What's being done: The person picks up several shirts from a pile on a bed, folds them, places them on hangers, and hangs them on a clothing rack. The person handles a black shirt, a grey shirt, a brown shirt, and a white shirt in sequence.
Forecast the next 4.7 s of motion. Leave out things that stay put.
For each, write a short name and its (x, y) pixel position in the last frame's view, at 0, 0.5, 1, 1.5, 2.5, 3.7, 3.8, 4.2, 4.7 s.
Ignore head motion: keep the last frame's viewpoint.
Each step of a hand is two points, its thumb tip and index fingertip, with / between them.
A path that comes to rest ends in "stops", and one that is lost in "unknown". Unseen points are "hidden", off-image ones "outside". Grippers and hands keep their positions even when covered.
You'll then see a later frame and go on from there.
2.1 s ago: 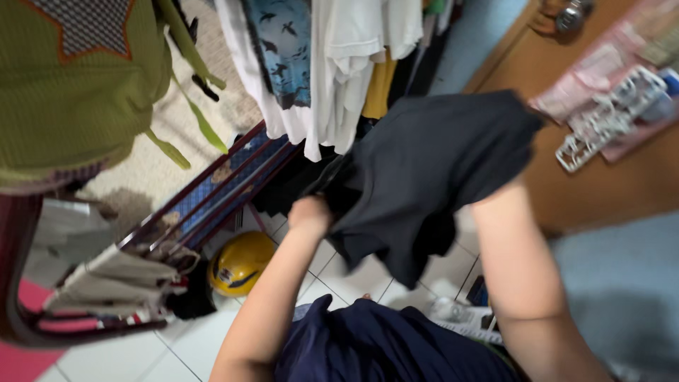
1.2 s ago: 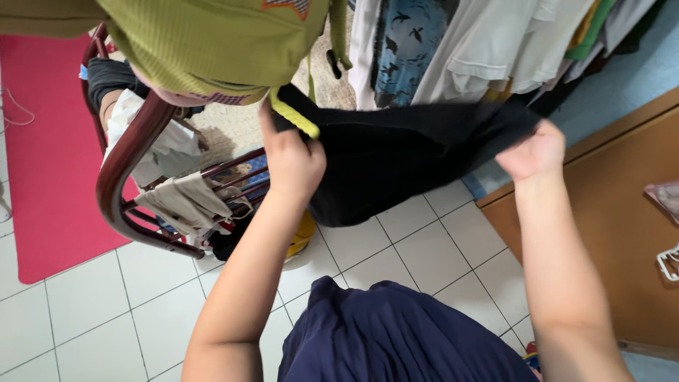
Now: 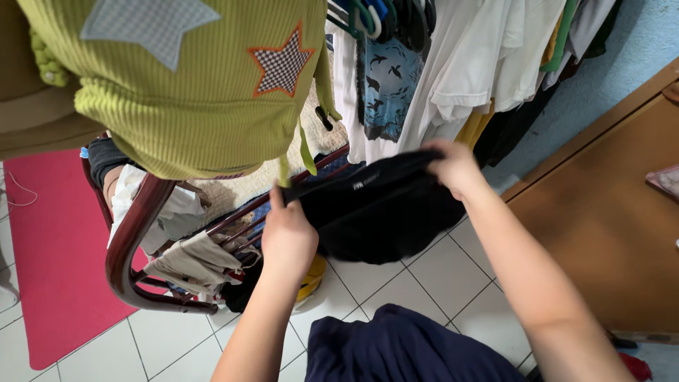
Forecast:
black t-shirt: (377, 212) (383, 215) (373, 256) (357, 271) (364, 267) (377, 260) (378, 260) (386, 254) (375, 246)
left hand: (300, 221)/(297, 205) (315, 227)/(320, 218) (337, 233)/(338, 232) (324, 258)/(321, 249) (341, 256)/(341, 250) (352, 245)/(353, 237) (354, 242)/(355, 235) (359, 237)/(361, 228) (345, 212)/(348, 202)
right hand: (427, 170)/(422, 152) (432, 155)/(426, 153) outside outside outside outside outside outside (560, 46)/(559, 40)

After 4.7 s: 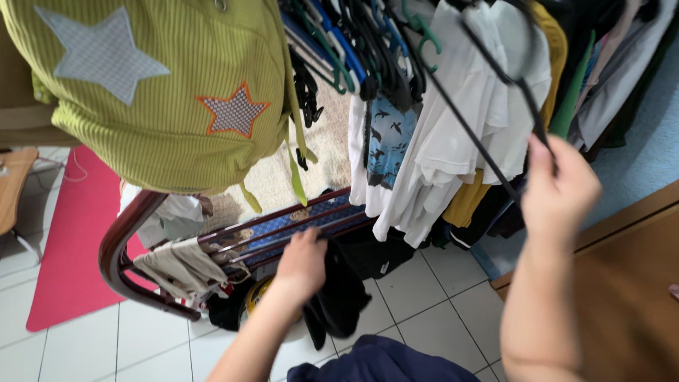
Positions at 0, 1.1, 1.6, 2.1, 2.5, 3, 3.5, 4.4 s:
black t-shirt: (337, 295) (363, 250) (340, 256) (331, 247) (348, 247) (365, 236) (412, 236) (464, 256)
black plastic hanger: (499, 90) (409, 217) (372, 172) (301, 181) (327, 184) (366, 163) (420, 147) (498, 167)
left hand: (317, 255)/(324, 246) (372, 209)/(377, 195) (340, 176)/(327, 174) (279, 195)/(269, 198) (305, 197)/(295, 196) (331, 178)/(328, 162) (342, 168)/(351, 151) (420, 148)/(414, 147)
right hand: (535, 146)/(536, 140) (456, 247)/(460, 246) (384, 261)/(391, 245) (432, 213)/(437, 203) (419, 202)/(428, 192) (454, 185)/(454, 174) (510, 179)/(513, 171) (606, 222)/(614, 217)

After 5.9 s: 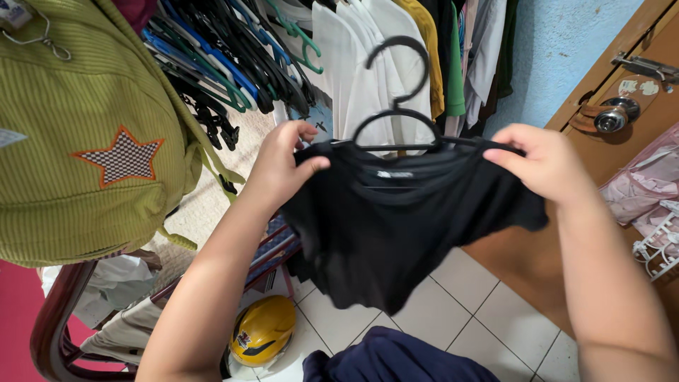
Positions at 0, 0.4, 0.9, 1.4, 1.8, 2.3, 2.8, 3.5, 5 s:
black t-shirt: (393, 228) (431, 228) (488, 258) (522, 221) (519, 215) (515, 227) (512, 208) (421, 111) (368, 88)
black plastic hanger: (396, 125) (437, 143) (498, 168) (587, 122) (561, 131) (547, 138) (556, 97) outside outside
left hand: (323, 162)/(310, 139) (339, 155)/(327, 131) (407, 33)/(425, 12) (343, 41)/(359, 10) (370, 17)/(383, 2) (369, 19)/outside (343, 37)/(339, 38) (333, 92)/(331, 77) (367, 79)/(357, 50)
right hand: (490, 156)/(493, 150) (526, 186)/(524, 183) (602, 211)/(607, 205) outside (673, 176)/(663, 181) (661, 175)/(653, 178) (669, 165)/(664, 170) (488, 22)/(487, 19) outside/(347, 5)

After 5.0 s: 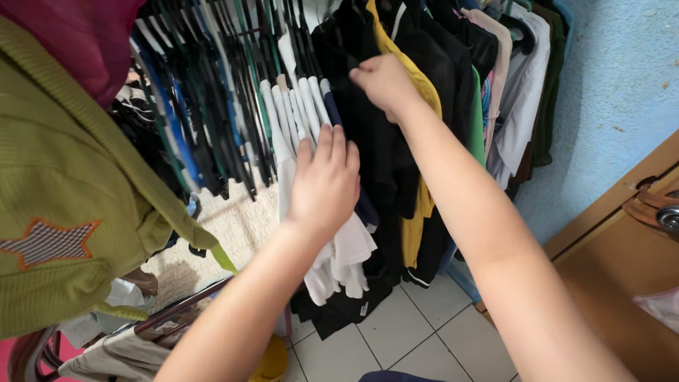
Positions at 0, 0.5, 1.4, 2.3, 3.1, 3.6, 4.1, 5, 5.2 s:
black t-shirt: (377, 149) (344, 166) (360, 160) hidden hidden hidden hidden hidden hidden
dark grey shirt: hidden hidden hidden (68, 250) (68, 250) (129, 240) outside outside outside
left hand: (353, 175)/(346, 143) (319, 229)/(322, 210) (334, 314)/(334, 307) outside outside outside outside outside outside
right hand: (352, 73)/(355, 77) (348, 161)/(333, 154) (365, 232)/(364, 234) outside (72, 256)/(70, 257) (141, 202)/(142, 201) outside outside outside

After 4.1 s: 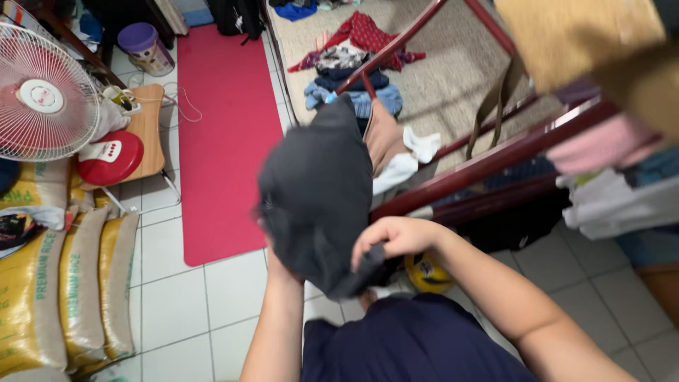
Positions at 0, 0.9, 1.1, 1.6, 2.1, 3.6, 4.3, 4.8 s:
dark grey shirt: (318, 202) outside outside outside outside outside outside outside
left hand: (262, 222)/(302, 197) outside outside/(596, 377) outside outside outside outside outside
right hand: (374, 257)/(378, 256) outside outside outside outside outside outside outside

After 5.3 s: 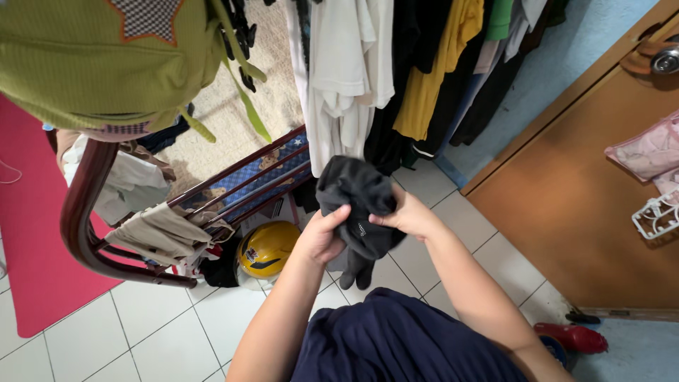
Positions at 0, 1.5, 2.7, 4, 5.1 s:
dark grey shirt: (359, 210) (354, 190) (329, 230) (303, 177) (336, 208)
left hand: (340, 206)/(353, 192) (300, 223)/(298, 217) (303, 199)/(301, 193) (190, 145)/(197, 123) (302, 190)/(343, 187)
right hand: (374, 217)/(377, 188) (403, 203)/(401, 200) (371, 227)/(382, 222) (378, 179)/(377, 152) (330, 221)/(318, 210)

